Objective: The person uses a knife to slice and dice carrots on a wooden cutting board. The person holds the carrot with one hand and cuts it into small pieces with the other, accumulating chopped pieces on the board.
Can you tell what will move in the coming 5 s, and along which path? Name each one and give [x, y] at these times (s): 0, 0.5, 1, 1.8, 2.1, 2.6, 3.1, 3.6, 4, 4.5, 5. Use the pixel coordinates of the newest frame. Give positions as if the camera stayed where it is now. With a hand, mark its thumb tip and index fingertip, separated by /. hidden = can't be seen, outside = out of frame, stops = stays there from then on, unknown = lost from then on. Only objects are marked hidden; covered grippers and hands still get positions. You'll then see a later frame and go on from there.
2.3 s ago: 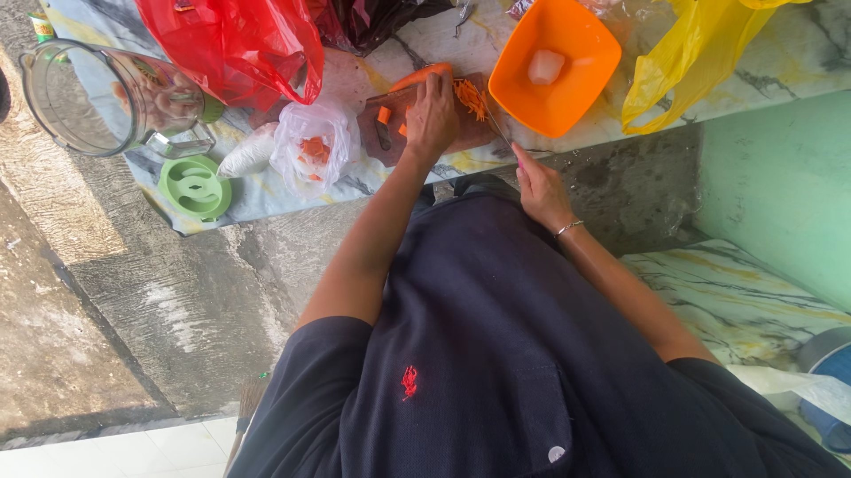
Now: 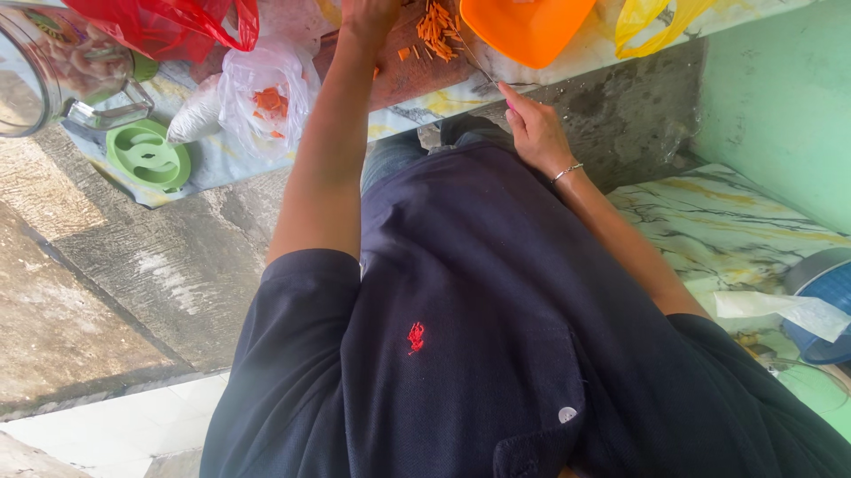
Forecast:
knife with pink handle: [481, 69] [491, 73] [487, 74] [487, 65] [486, 57] [453, 82] [457, 82] [456, 83] [446, 78] [433, 62] [439, 74]
short carrot chunk: [372, 68] [372, 68] [372, 68] [372, 68] [390, 70] [416, 73] [411, 82] hidden hidden hidden hidden
right hand: [508, 112]/[502, 83] [507, 105]/[504, 75] [506, 105]/[503, 75] [508, 106]/[502, 76] [510, 95]/[502, 65] [490, 118]/[477, 89] [489, 119]/[479, 89] [481, 116]/[471, 85] [478, 116]/[466, 84] [462, 100]/[449, 63] [474, 117]/[461, 80]

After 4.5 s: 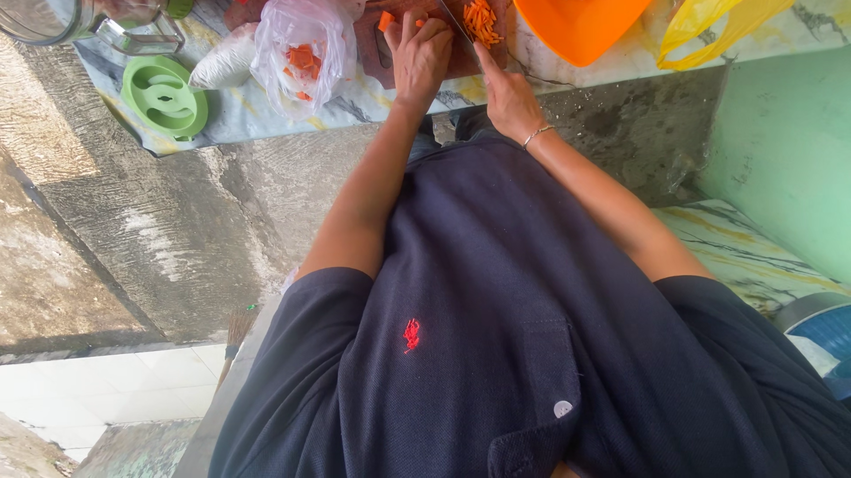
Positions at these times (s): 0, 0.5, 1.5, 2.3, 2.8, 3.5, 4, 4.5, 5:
knife with pink handle: [464, 36] [467, 49] [467, 37] [472, 52] [466, 45] [473, 43] [482, 49] [490, 66] [490, 71]
left hand: [448, 40]/[450, 33] [449, 41]/[449, 36] [444, 54]/[452, 34] [442, 57]/[452, 35] [442, 59]/[451, 37] [424, 67]/[422, 26] [434, 77]/[460, 25] [424, 73]/[447, 15] [427, 72]/[456, 17]
right hand: [486, 80]/[479, 39] [494, 99]/[489, 58] [493, 86]/[487, 45] [498, 98]/[490, 58] [491, 80]/[486, 41] [509, 90]/[496, 61] [516, 97]/[493, 73] [520, 109]/[503, 88] [520, 112]/[511, 78]

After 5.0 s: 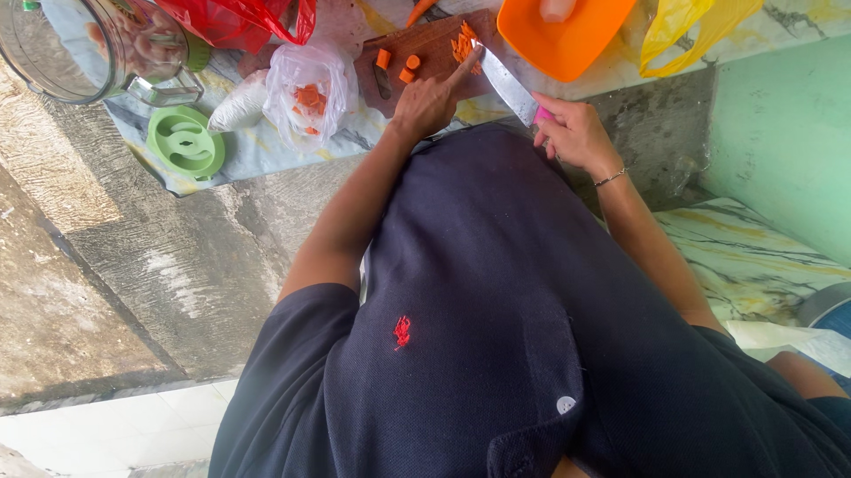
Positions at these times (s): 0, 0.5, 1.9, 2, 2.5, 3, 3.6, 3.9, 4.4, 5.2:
knife with pink handle: [509, 88] [510, 82] [479, 66] [477, 59] [484, 54] [498, 56] [488, 62] [482, 63] stops
short carrot chunk: [407, 76] hidden [443, 74] [444, 68] hidden hidden hidden hidden [445, 81] [442, 76]
left hand: [448, 96]/[473, 43] [433, 77]/[430, 58] [437, 81]/[439, 73] [438, 77]/[441, 70] [446, 75]/[447, 65] [460, 68]/[462, 36] [452, 75]/[455, 54] [449, 77]/[454, 59] [446, 78]/[447, 63] [444, 76]/[443, 73]
right hand: [541, 122]/[530, 92] [541, 118]/[531, 88] [506, 104]/[496, 74] [507, 105]/[498, 72] [508, 101]/[503, 65] [513, 100]/[512, 61] [509, 102]/[503, 66] [508, 105]/[498, 72] stops

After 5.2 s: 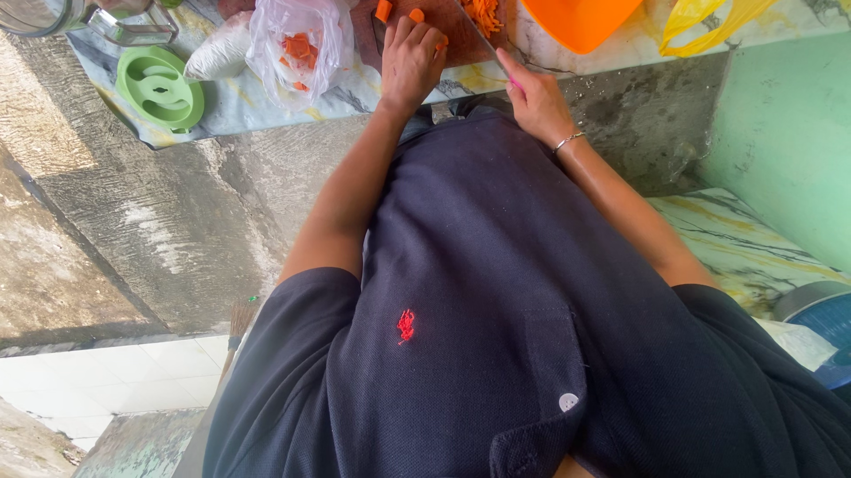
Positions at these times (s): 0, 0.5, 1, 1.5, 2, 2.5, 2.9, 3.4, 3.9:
knife with pink handle: [484, 40] [477, 37] [478, 32] [476, 32] [473, 36] [484, 28] [478, 31] [473, 37] [464, 28]
short carrot chunk: [439, 44] [445, 29] [451, 20] [451, 18] hidden hidden hidden hidden [458, 20]
left hand: [441, 44]/[440, 41] [444, 37]/[444, 33] [448, 25]/[449, 22] [446, 29]/[449, 19] [449, 25]/[450, 18] [444, 29]/[451, 17] [451, 28]/[454, 22] stops
right hand: [507, 85]/[497, 49] [506, 86]/[495, 53] [503, 81]/[494, 44] [500, 78]/[491, 42] [498, 79]/[489, 43] [505, 73]/[500, 32] [498, 75]/[490, 37] [496, 78]/[487, 40] [487, 76]/[477, 29]

